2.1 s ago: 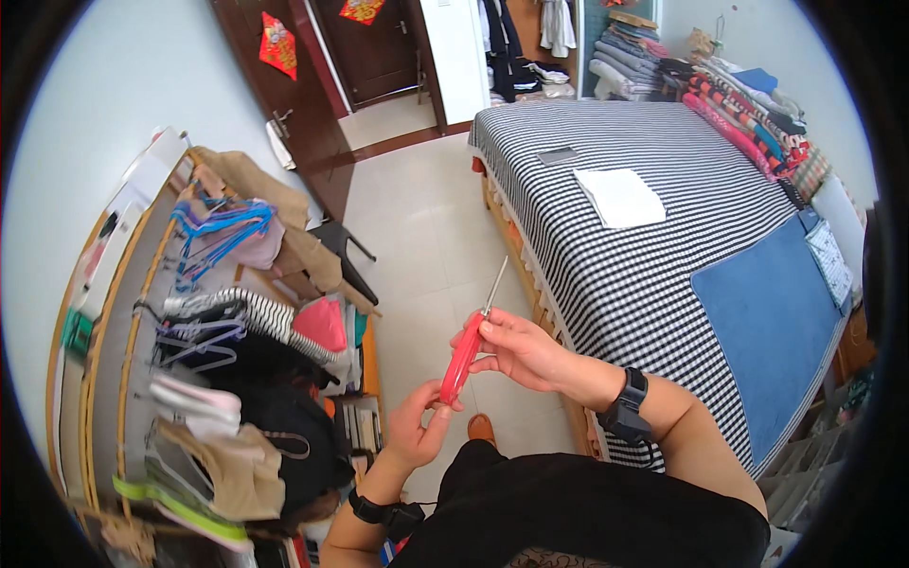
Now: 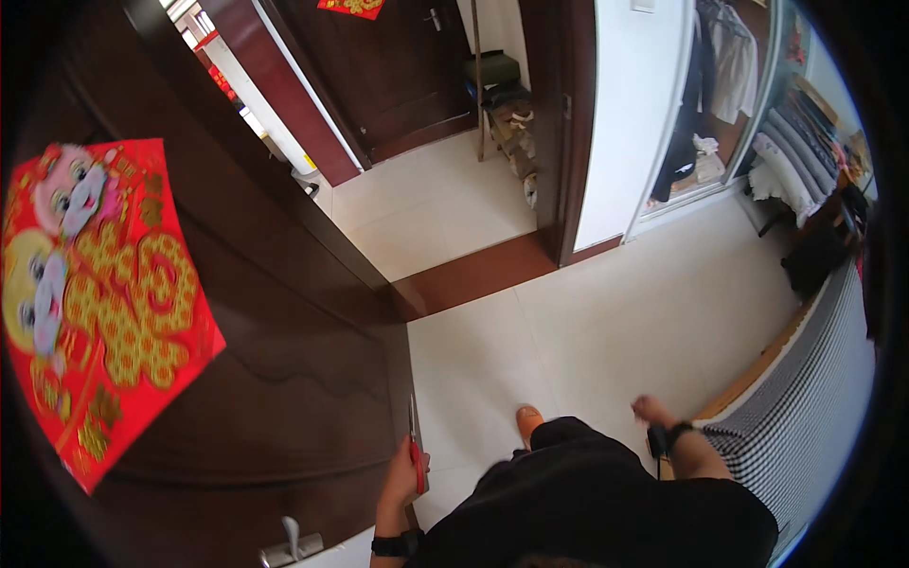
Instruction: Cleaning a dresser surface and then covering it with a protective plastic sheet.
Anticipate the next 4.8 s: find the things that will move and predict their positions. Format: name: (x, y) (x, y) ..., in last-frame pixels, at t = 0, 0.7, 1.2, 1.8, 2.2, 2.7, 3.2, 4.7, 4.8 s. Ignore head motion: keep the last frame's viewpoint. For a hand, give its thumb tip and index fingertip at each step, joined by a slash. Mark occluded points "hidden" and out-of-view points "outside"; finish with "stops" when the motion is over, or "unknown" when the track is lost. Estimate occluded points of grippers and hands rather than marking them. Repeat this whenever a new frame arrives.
red-handled scissors: (416, 447) (363, 216) (345, 177) (304, 191) (270, 206) (253, 248) (225, 303) (182, 538) (181, 540)
left hand: (432, 452)/(414, 431) (368, 220)/(361, 213) (347, 176)/(344, 178) (306, 188)/(298, 195) (274, 203)/(268, 212) (255, 239)/(254, 252) (225, 296)/(227, 305) (180, 534)/(184, 539) (179, 536)/(183, 541)
right hand: (635, 414)/(639, 414) (582, 281)/(585, 289) (525, 198)/(529, 202) (369, 136)/(373, 136) (385, 148)/(388, 147) (249, 204)/(253, 203) (226, 273)/(229, 270) (173, 485)/(175, 485) (173, 487)/(176, 487)

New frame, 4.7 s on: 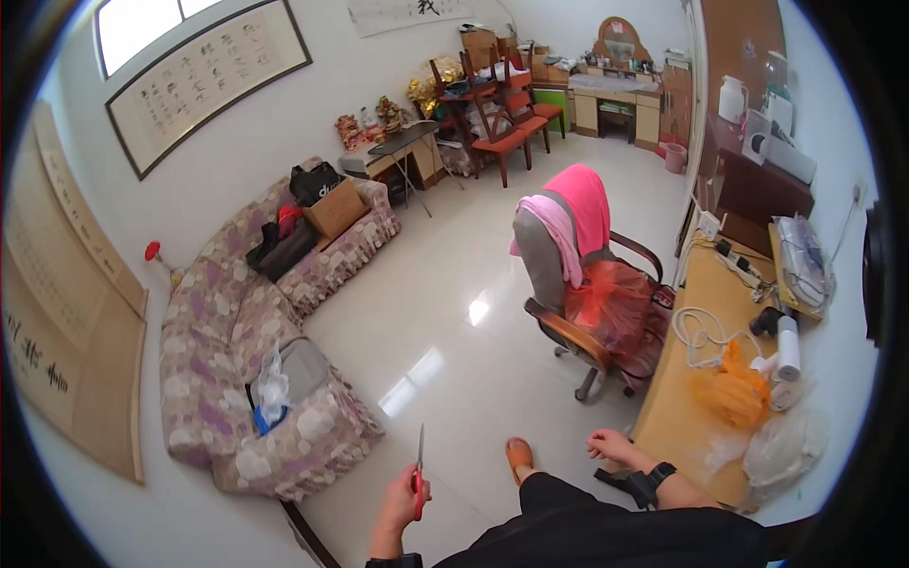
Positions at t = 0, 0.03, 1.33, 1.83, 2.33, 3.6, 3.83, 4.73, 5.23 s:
red-handled scissors: (419, 476) (419, 462) (456, 187) (483, 160) (547, 123) (617, 90) (625, 91) (636, 98) (639, 102)
left hand: (427, 483)/(421, 472) (426, 469)/(421, 457) (458, 191)/(455, 185) (487, 157)/(484, 162) (549, 122)/(550, 124) (619, 89)/(620, 92) (626, 90)/(627, 93) (639, 97)/(639, 100) (641, 101)/(641, 104)
right hand: (588, 441)/(586, 444) (585, 434)/(583, 437) (517, 183)/(516, 188) (546, 151)/(545, 156) (599, 160)/(598, 163) (647, 93)/(647, 96) (648, 92)/(648, 98) (644, 98)/(643, 100) (644, 99)/(644, 101)

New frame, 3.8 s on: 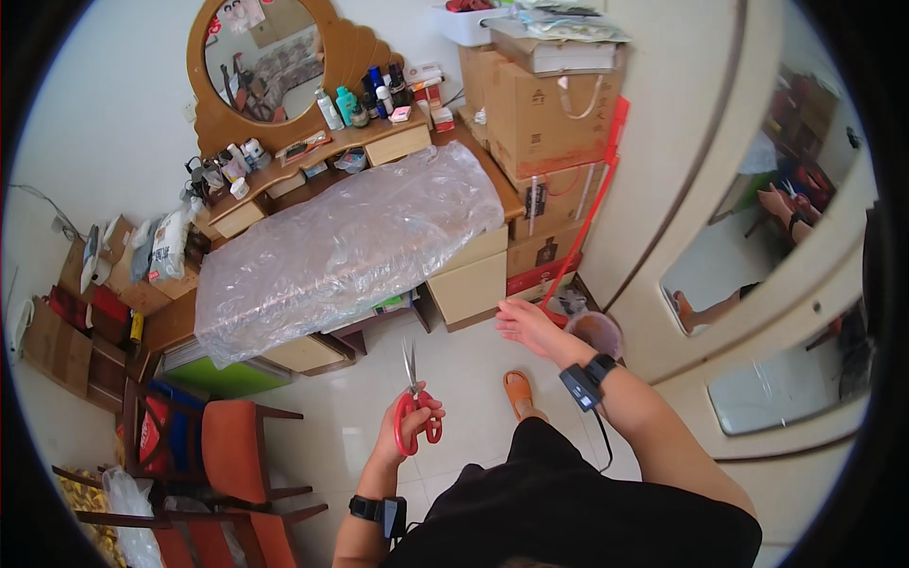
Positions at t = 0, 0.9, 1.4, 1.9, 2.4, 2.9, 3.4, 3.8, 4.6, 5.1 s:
red-handled scissors: (415, 399) (446, 331) (457, 328) (451, 320) (451, 318) (451, 311) (450, 309) (447, 306) (441, 298) (436, 290)
clear plastic sheet: (351, 247) (371, 217) (363, 222) (362, 221) (361, 223) (360, 222) (360, 223) (359, 223) (365, 224) (367, 219)
left hand: (427, 411)/(423, 386) (463, 335)/(456, 324) (471, 331)/(462, 319) (466, 322)/(454, 313) (464, 322)/(451, 310) (462, 316)/(454, 304) (457, 314)/(449, 305) (460, 308)/(456, 307) (453, 300)/(450, 300) (448, 293)/(446, 293)
right hand: (505, 303)/(502, 308) (453, 273)/(451, 275) (455, 274)/(455, 275) (453, 271)/(453, 274) (445, 283)/(446, 284) (445, 280)/(445, 285) (444, 280)/(444, 284) (443, 279)/(443, 282) (445, 283)/(445, 286) (446, 285)/(446, 289)

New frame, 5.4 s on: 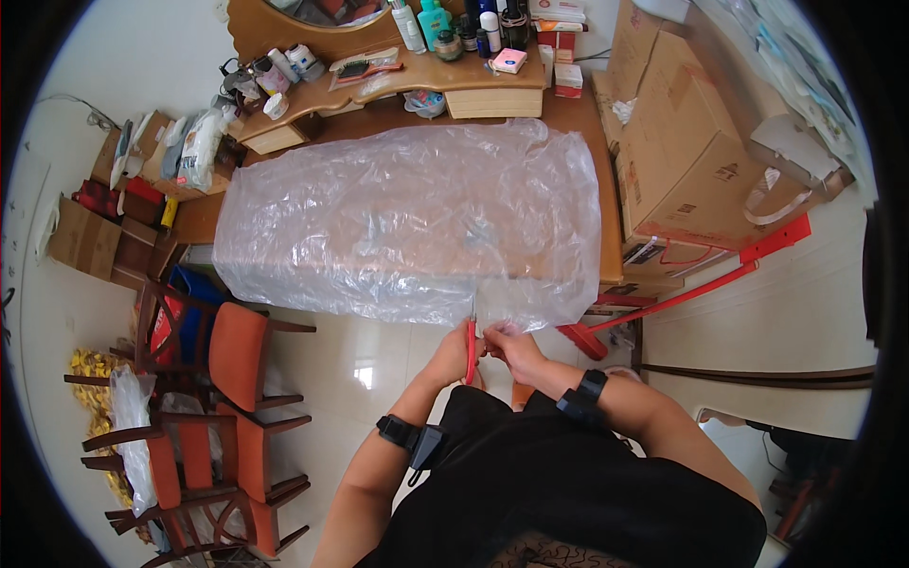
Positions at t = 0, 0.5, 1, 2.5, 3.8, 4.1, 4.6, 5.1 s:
red-handled scissors: (472, 327) (471, 321) (472, 313) (477, 281) (473, 263) (457, 286) (478, 296) (467, 285)
clear plastic sheet: (413, 224) (417, 220) (420, 218) (427, 221) stops
left hand: (481, 339)/(479, 331) (480, 337)/(478, 320) (481, 329)/(478, 313) (484, 296)/(484, 290) (482, 275)/(483, 270) (469, 303)/(467, 286) (493, 314)/(488, 298) (482, 300)/(477, 287)
right hand: (487, 331)/(486, 334) (489, 331)/(489, 334) (490, 334)/(489, 337) (498, 348)/(496, 352) (503, 356)/(501, 361) (520, 343)/(517, 346) (533, 336)/(534, 341) (534, 324)/(530, 323)

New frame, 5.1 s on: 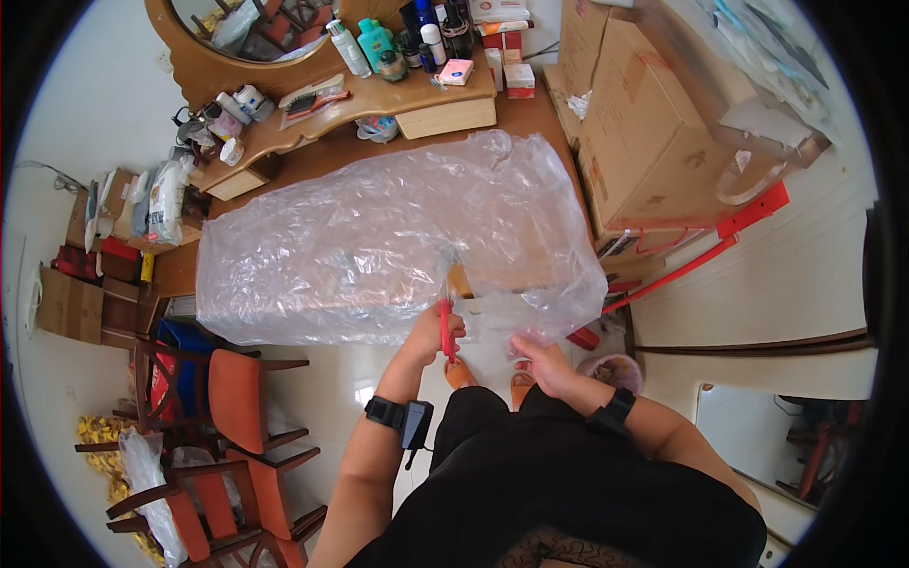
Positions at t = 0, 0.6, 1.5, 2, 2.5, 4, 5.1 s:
red-handled scissors: (446, 308) (436, 300) (441, 299) (446, 306) (445, 288) (450, 276) (450, 259)
clear plastic sheet: (401, 247) (392, 242) (380, 242) (387, 238) stops
left hand: (463, 322)/(457, 307) (449, 315)/(448, 297) (452, 314)/(456, 299) (460, 319)/(459, 312) (459, 303)/(457, 289) (461, 291)/(462, 277) (457, 271)/(460, 265)
right hand: (518, 338)/(514, 336) (615, 299)/(620, 283) (469, 267)/(473, 264) (465, 262)/(469, 260) (461, 265)/(464, 258) (471, 262)/(471, 256) (473, 270)/(474, 262)

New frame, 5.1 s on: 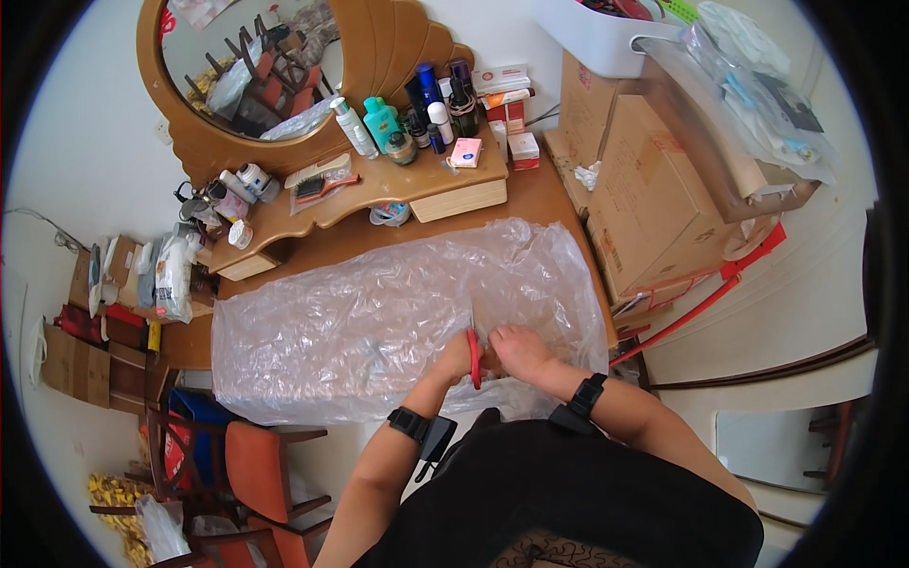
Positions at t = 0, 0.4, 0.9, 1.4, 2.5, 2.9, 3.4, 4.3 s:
red-handled scissors: (473, 339) (472, 332) (472, 324) (472, 314) (472, 299) (473, 296) (471, 288) (475, 283)
clear plastic sheet: (413, 325) (415, 326) (418, 328) (418, 329) (426, 324) stops
left hand: (481, 350)/(483, 344) (481, 343)/(484, 337) (485, 339)/(485, 334) (488, 326)/(484, 326) (489, 312)/(486, 312) (485, 319)/(480, 317) (485, 306)/(486, 304) (486, 299)/(486, 289)
right hand: (498, 350)/(498, 343) (500, 353)/(501, 347) (502, 357)/(503, 351) (505, 360)/(506, 355) (515, 371)/(516, 368) (520, 370)/(521, 367) (519, 378)/(522, 372) (522, 382)/(524, 376)

